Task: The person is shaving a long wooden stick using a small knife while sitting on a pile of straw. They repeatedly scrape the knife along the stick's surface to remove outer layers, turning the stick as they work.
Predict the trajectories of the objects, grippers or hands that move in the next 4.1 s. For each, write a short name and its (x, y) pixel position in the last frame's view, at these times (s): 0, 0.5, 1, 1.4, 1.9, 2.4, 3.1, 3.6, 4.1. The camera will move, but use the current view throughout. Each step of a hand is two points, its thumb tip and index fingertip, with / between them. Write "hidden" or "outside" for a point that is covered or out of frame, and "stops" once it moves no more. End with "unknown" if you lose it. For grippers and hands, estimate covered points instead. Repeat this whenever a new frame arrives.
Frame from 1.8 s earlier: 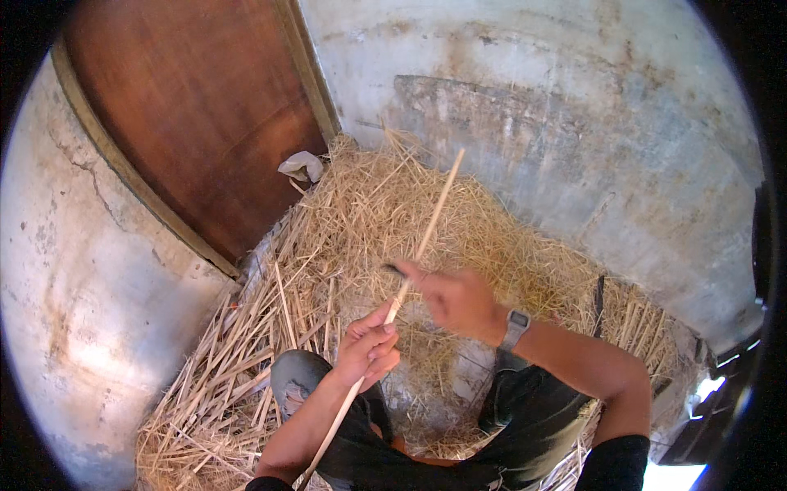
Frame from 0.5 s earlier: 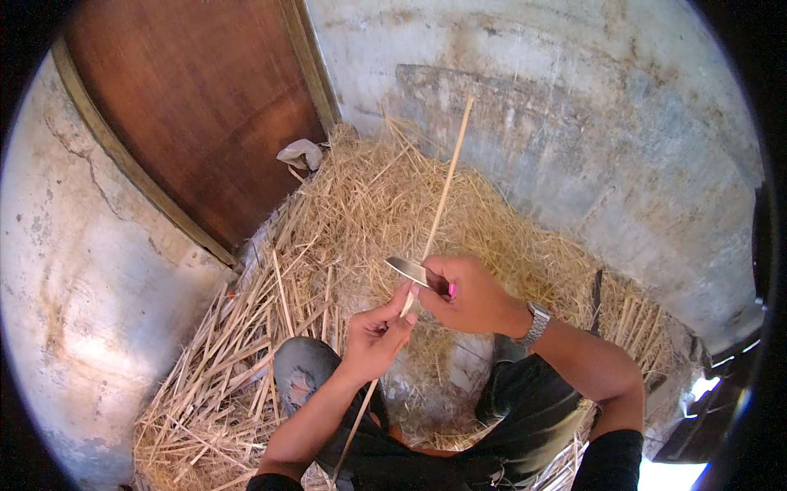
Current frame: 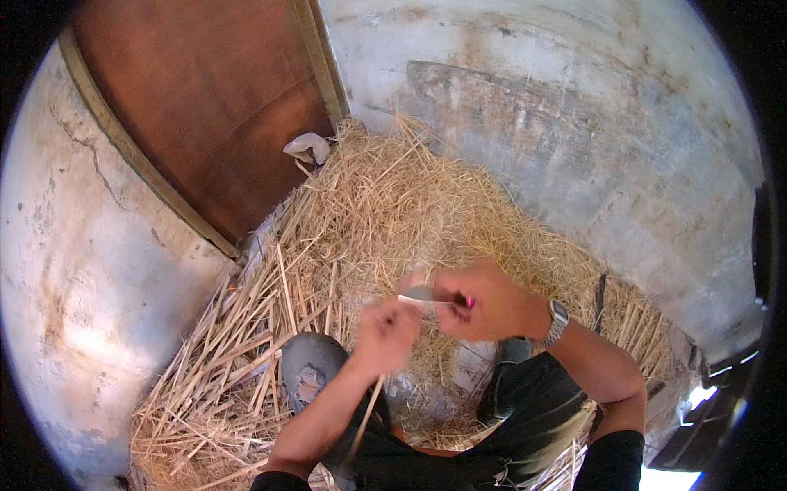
long thin wooden stick: (407, 300) (411, 293) (419, 297) (419, 297) (396, 283) (416, 290) (379, 290) (409, 282) (432, 286)
small knife with pink handle: (448, 297) (453, 278) (447, 285) (435, 287) (454, 276) (447, 286) (406, 344) (463, 246) (477, 236)
left hand: (414, 311)/(416, 281) (415, 309)/(414, 271) (420, 316)/(421, 279) (421, 314)/(425, 285) (403, 298)/(398, 265) (417, 315)/(414, 278) (389, 293)/(386, 260) (403, 306)/(418, 281) (379, 285)/(374, 269)
right hand: (440, 316)/(452, 304) (435, 300)/(451, 290) (430, 293)/(443, 287) (432, 300)/(432, 278) (434, 294)/(450, 284) (431, 293)/(440, 283) (411, 344)/(413, 326) (440, 257)/(451, 253) (450, 247)/(468, 254)

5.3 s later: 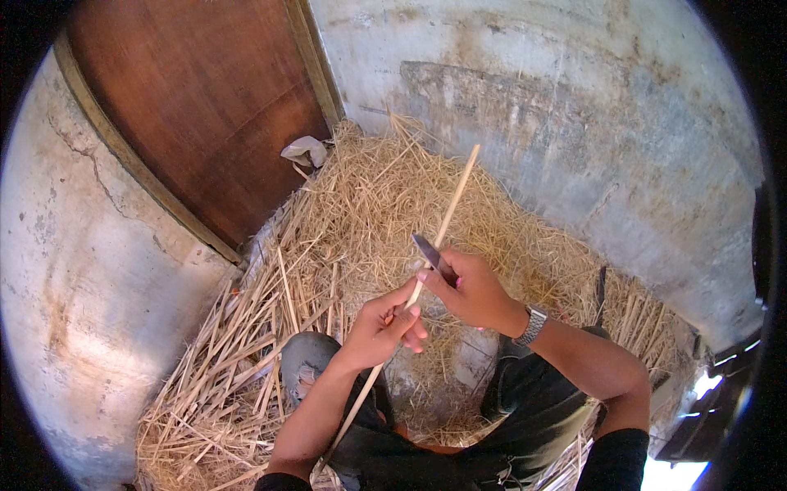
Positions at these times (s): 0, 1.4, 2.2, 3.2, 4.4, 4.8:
long thin wooden stick: (412, 301) (413, 315) (406, 296) (402, 305) (403, 300) (385, 288)
small knife with pink handle: (443, 266) (543, 175) (445, 266) (429, 289) (435, 248) (402, 293)
left hand: (415, 305)/(425, 289) (417, 316)/(428, 309) (404, 304)/(419, 290) (406, 322)/(414, 290) (405, 324)/(412, 290) (388, 308)/(396, 279)
right hand: (425, 276)/(443, 286) (533, 163)/(540, 168) (432, 271)/(454, 277) (427, 285)/(446, 286) (449, 257)/(424, 232) (414, 310)/(386, 289)

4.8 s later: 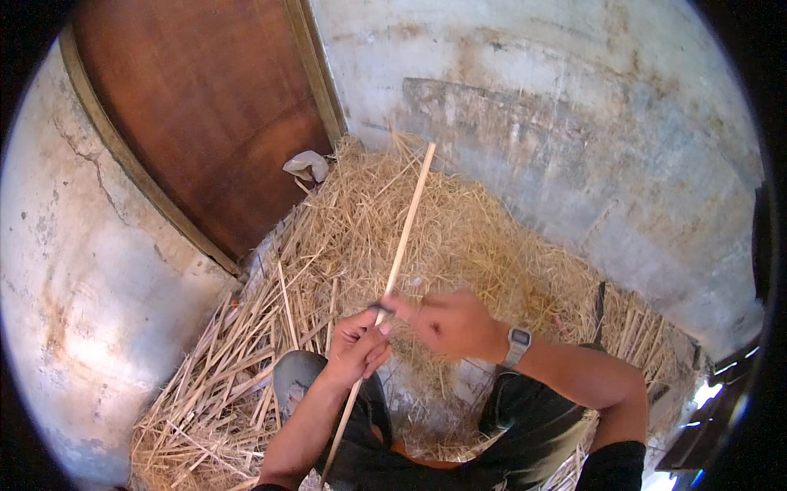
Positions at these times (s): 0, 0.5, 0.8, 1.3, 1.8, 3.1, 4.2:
long thin wooden stick: (384, 307) (432, 310) (419, 301) (409, 298) (406, 298) (405, 298) (397, 294)
small knife with pink handle: (401, 313) (508, 208) (458, 263) (451, 253) (435, 281) (444, 277) (448, 271)
left hand: (386, 327)/(394, 299) (418, 354)/(429, 322) (406, 342)/(414, 312) (395, 335)/(407, 307) (397, 338)/(409, 308) (401, 328)/(404, 300) (391, 314)/(403, 295)
right hand: (412, 329)/(385, 308) (492, 207)/(500, 173) (460, 274)/(440, 251) (445, 266)/(432, 242) (429, 284)/(416, 267) (423, 288)/(433, 292) (437, 279)/(435, 253)

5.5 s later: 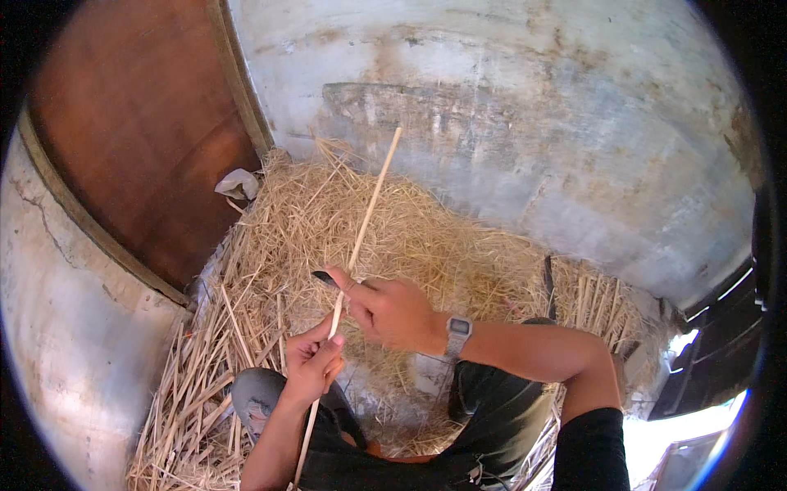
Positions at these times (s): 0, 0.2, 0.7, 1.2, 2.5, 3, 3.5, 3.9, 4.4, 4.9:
long thin wooden stick: (338, 307) (340, 308) (337, 305) (352, 305) (341, 323) (326, 318) (320, 318) (325, 331) (336, 332) (315, 322)
small knife with pink handle: (346, 287) (364, 250) (349, 291) (391, 235) (354, 277) (354, 264) (333, 279) (342, 296) (382, 212) (334, 293)
left hand: (339, 338)/(342, 309) (344, 338)/(342, 309) (343, 344)/(339, 310) (354, 342)/(348, 312) (347, 350)/(343, 310) (331, 349)/(327, 303) (325, 346)/(323, 300) (328, 341)/(332, 306) (336, 342)/(345, 306) (312, 336)/(320, 299)
right hand: (364, 295)/(335, 275) (373, 264)/(350, 237) (351, 303)/(329, 270) (371, 245)/(376, 220) (371, 275)/(335, 252) (365, 270)/(333, 253) (350, 288)/(319, 271) (355, 306)/(342, 304) (385, 229)/(372, 226) (352, 302)/(324, 292)

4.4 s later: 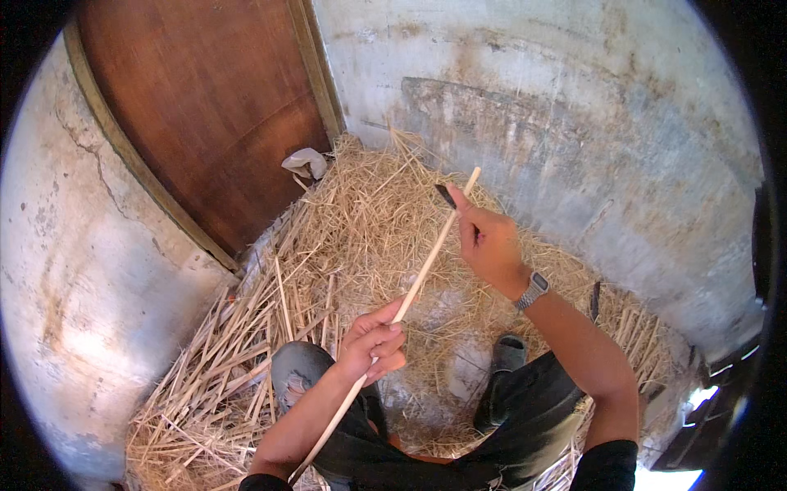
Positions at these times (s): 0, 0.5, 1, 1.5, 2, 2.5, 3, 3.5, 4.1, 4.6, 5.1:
long thin wooden stick: (397, 319) (377, 306) (381, 310) (397, 305) (390, 309) (425, 295) (408, 304) (413, 299) (399, 293) (392, 283) (426, 288)
small knife with pink handle: (460, 210) (402, 281) (380, 309) (479, 235) (433, 291) (480, 224) (440, 263) (464, 228) (415, 268) (414, 269) (474, 221)
left hand: (394, 329)/(410, 295) (372, 319)/(385, 284) (382, 324)/(394, 287) (393, 322)/(400, 287) (398, 320)/(393, 282) (411, 335)/(418, 300) (398, 334)/(410, 302) (401, 331)/(413, 297) (392, 327)/(399, 291) (387, 326)/(391, 288) (411, 344)/(417, 301)
right hand: (461, 226)/(449, 222) (419, 292)/(393, 278) (401, 320)/(368, 292) (457, 232)/(455, 232) (412, 297)/(438, 301) (460, 224)/(473, 239) (435, 268)/(449, 276) (464, 224)/(467, 225) (414, 272)/(430, 276) (415, 270)/(429, 277) (449, 219)/(455, 224)

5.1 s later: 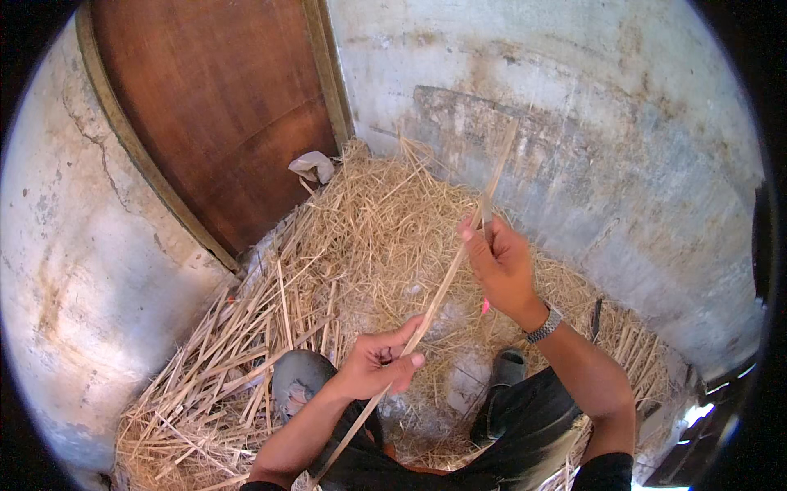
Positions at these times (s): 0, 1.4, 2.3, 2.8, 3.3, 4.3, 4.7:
long thin wooden stick: (435, 303) (414, 308) (402, 313) (407, 316) (401, 317) (404, 321) (401, 312)
small knife with pink handle: (487, 238) (466, 237) (414, 327) (437, 307) (438, 313) (417, 312) (434, 292)
left hand: (418, 359)/(426, 316) (402, 345)/(412, 308) (405, 341)/(407, 301) (416, 354)/(412, 302) (413, 347)/(409, 304) (405, 343)/(409, 308) (402, 351)/(411, 298)
right hand: (463, 236)/(468, 241) (464, 240)/(476, 248) (419, 329)/(426, 319) (418, 320)/(433, 315) (420, 342)/(434, 329) (413, 322)/(421, 323) (426, 302)/(432, 308)

